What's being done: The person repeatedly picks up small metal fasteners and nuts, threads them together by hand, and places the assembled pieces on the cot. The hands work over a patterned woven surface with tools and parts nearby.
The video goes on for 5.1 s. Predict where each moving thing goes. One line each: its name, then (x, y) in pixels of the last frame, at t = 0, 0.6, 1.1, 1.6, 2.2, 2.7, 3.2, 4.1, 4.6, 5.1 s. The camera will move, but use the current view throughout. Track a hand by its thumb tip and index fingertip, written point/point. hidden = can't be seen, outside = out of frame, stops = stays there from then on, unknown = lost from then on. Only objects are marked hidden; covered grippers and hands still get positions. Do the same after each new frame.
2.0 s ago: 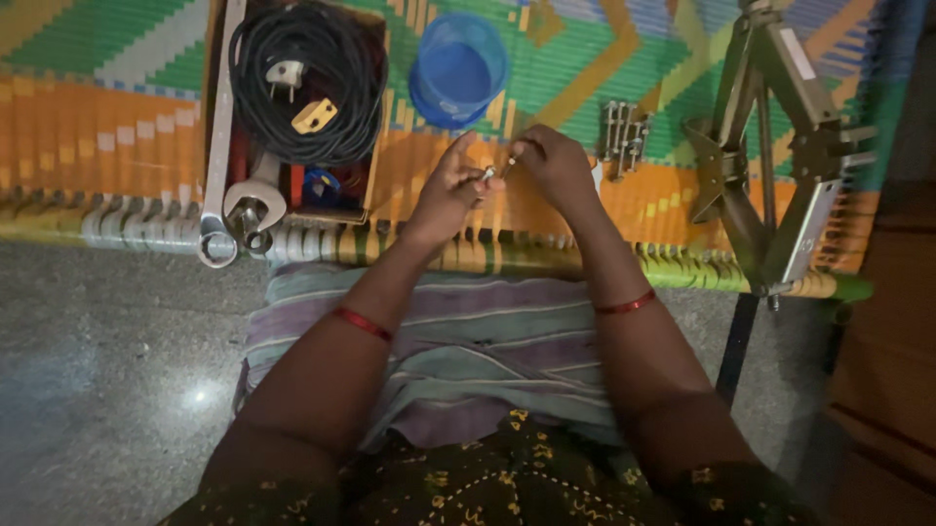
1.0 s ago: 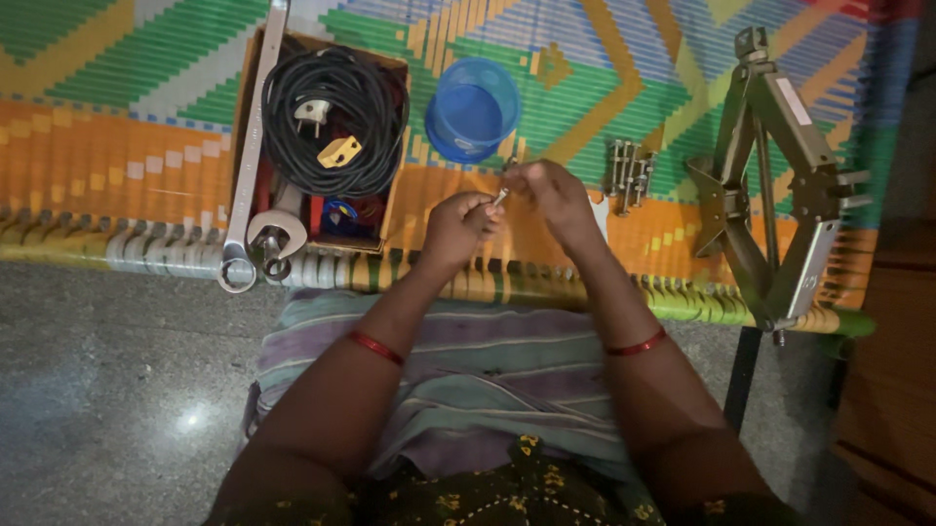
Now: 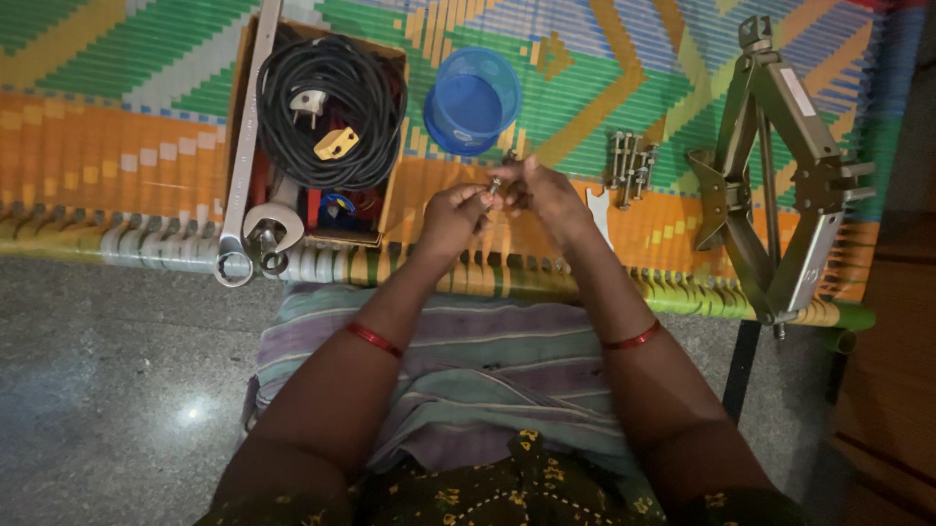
steel bolt with nut: (491, 190) (488, 187) (491, 186) (490, 185) (479, 178) (486, 185) (492, 188) (492, 197) (484, 209) (484, 209)
left hand: (488, 195)/(498, 197) (485, 191)/(495, 191) (487, 194)/(496, 196) (487, 193)/(493, 193) (479, 186)/(480, 185) (487, 200)/(462, 152) (492, 201)/(459, 153) (486, 184)/(487, 168) (486, 191)/(481, 190) (481, 190)/(478, 187)
right hand: (534, 153)/(496, 178) (542, 148)/(509, 168) (534, 154)/(505, 172) (530, 158)/(500, 174) (528, 156)/(508, 186) (496, 182)/(497, 181) (510, 191)/(502, 183) (499, 192)/(487, 192) (510, 172)/(502, 196) (521, 163)/(503, 201)

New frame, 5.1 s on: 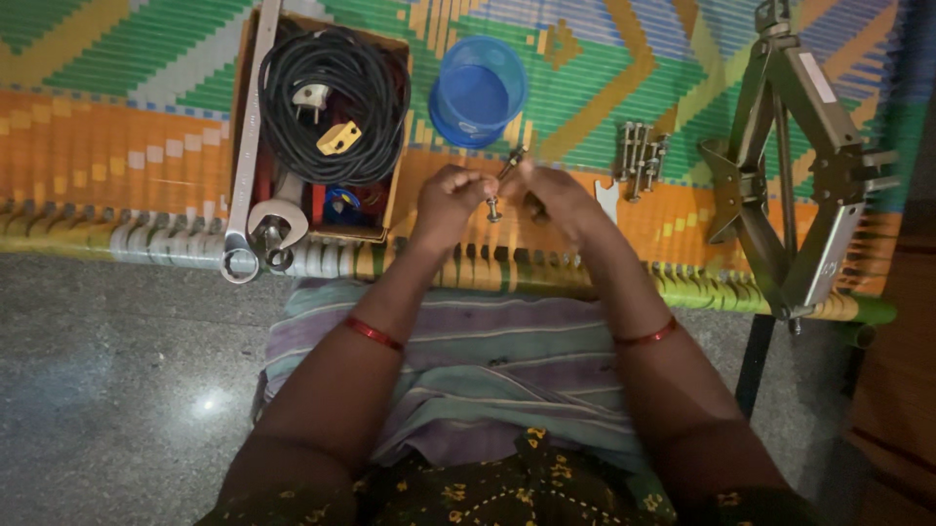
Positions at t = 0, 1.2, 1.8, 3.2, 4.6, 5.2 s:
steel bolt with nut: (491, 205) (622, 144) stops
steel bolt with nut and washer: (510, 164) (506, 162) (494, 178) (499, 182) (498, 176) (498, 173)
left hand: (489, 185)/(486, 181) (468, 177)/(476, 161) (491, 186)/(498, 163) (490, 172)/(482, 181) (474, 167)/(479, 166) (484, 158)/(474, 166)
right hand: (529, 157)/(511, 196) (524, 164)/(509, 141) (507, 187)/(502, 171) (512, 172)/(516, 169) (511, 167)/(516, 167) (514, 162)/(520, 164)

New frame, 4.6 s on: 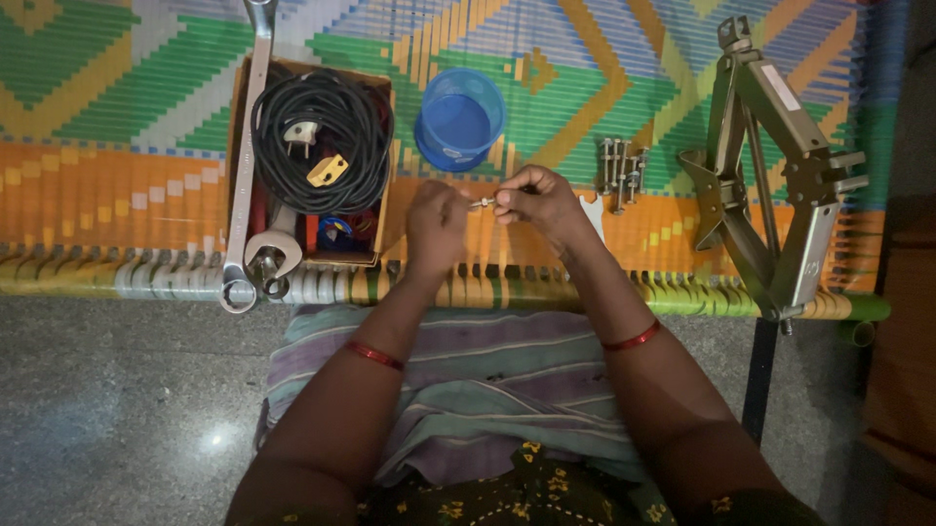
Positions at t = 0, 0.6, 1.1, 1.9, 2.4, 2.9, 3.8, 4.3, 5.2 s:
left hand: (466, 192)/(470, 191) (475, 183)/(466, 191) (472, 186)/(471, 183) (490, 211)/(476, 194) (490, 208)/(473, 191) (484, 199)/(480, 185) (483, 201)/(478, 184) (481, 197)/(466, 183) (475, 194)/(471, 194)

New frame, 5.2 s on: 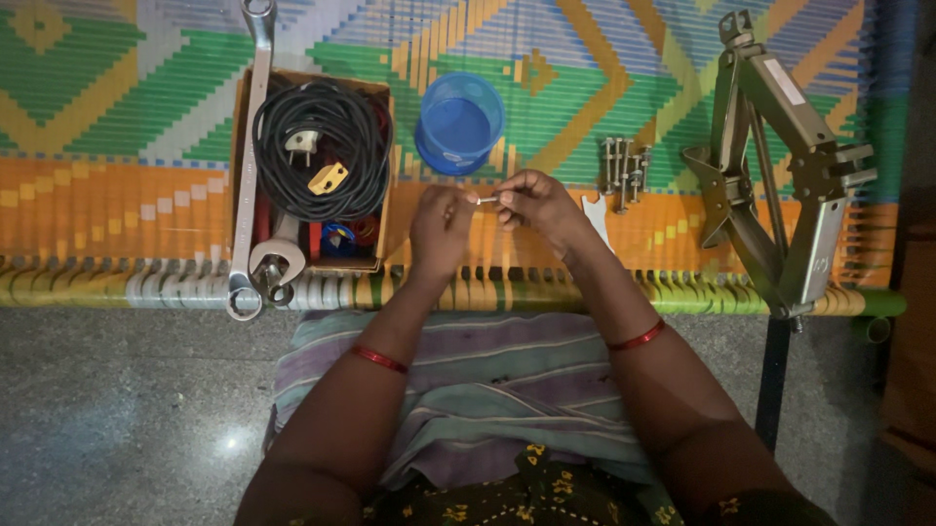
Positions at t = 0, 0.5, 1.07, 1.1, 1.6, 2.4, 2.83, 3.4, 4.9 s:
left hand: (475, 196)/(471, 195) (472, 194)/(473, 193) (479, 206)/(471, 193) (482, 211)/(471, 193) (489, 217)/(482, 197) (471, 192)/(471, 193) (484, 201)/(477, 198) (477, 193)/(471, 201) (484, 203)/(479, 197)

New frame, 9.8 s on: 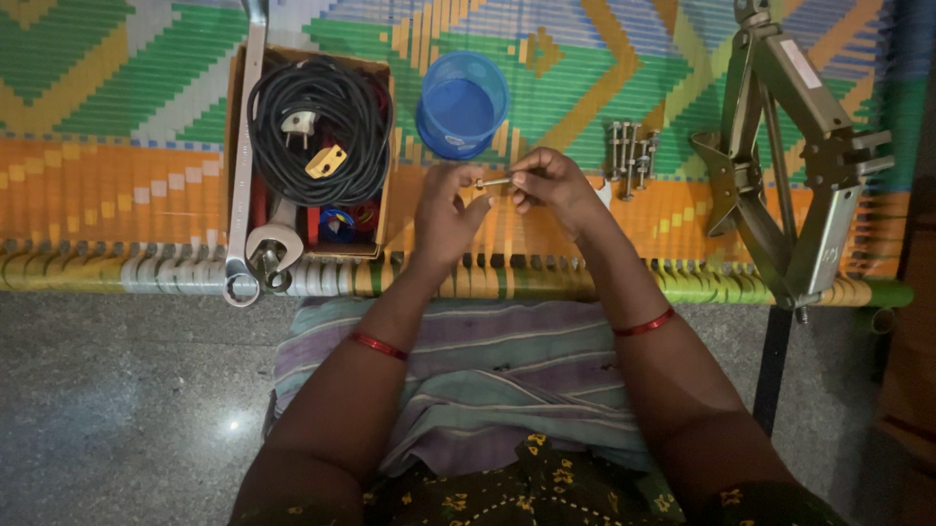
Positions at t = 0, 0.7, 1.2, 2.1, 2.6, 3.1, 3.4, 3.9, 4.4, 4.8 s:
steel bolt with nut and washer: (494, 183) (494, 183) (495, 182) (496, 184) (494, 181) (514, 182) (535, 199) (539, 224) stops
left hand: (490, 196)/(478, 174) (486, 198)/(480, 176) (491, 196)/(477, 174) (476, 183)/(477, 187) (483, 187)/(477, 181) (455, 189)/(460, 184) (474, 235)/(481, 230) (516, 242)/(517, 207) (524, 228)/(535, 208) (524, 230)/(524, 197)
right hand: (513, 172)/(517, 172) (517, 172)/(517, 171) (517, 172)/(517, 171) (515, 174)/(517, 172) (517, 171)/(518, 170) (539, 178)/(534, 173) (552, 199)/(543, 190) (555, 221)/(545, 217) stops

